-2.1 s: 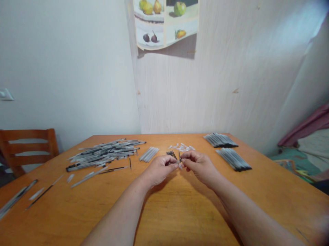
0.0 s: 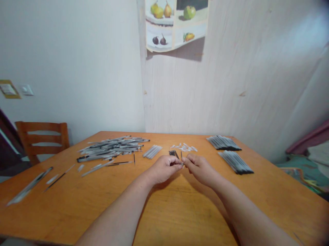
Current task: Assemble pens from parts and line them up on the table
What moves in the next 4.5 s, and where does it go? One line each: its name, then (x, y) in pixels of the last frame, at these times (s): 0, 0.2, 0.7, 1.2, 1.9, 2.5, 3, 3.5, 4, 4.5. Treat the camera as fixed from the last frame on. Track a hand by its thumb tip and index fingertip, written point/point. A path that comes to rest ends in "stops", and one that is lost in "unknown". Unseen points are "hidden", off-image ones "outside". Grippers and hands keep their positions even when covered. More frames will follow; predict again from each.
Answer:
translucent grey pen barrel: (177, 165) (178, 165) (177, 165) (177, 166) (175, 169) (177, 163) (177, 164) (166, 161) (161, 158) (161, 158)
left hand: (182, 167)/(181, 171) (183, 167)/(181, 172) (182, 167)/(180, 172) (183, 165)/(182, 171) (183, 161)/(183, 170) (185, 165)/(181, 170) (185, 165)/(181, 169) (172, 150)/(170, 154) (163, 146)/(162, 148) (164, 146)/(162, 148)
right hand: (183, 160)/(188, 169) (185, 156)/(188, 169) (183, 159)/(188, 169) (184, 160)/(188, 167) (184, 157)/(185, 166) (183, 156)/(188, 166) (183, 156)/(187, 166) (200, 147)/(198, 151) (202, 161)/(199, 160) (203, 163)/(199, 159)

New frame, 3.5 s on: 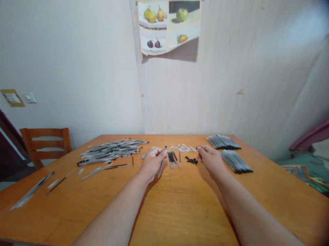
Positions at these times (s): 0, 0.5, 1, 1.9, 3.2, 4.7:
translucent grey pen barrel: (162, 163) (158, 160) (159, 160) (158, 160) (156, 159) (162, 155)
left hand: (169, 151)/(167, 156) (160, 148)/(160, 150) (160, 148)/(159, 150) (159, 147)/(159, 150) (157, 147)/(158, 149) (157, 145)/(155, 147)
right hand: (197, 147)/(196, 151) (201, 161)/(198, 161) (202, 163)/(198, 160) (203, 154)/(200, 155) (198, 153)/(197, 153) (173, 169)/(171, 170)

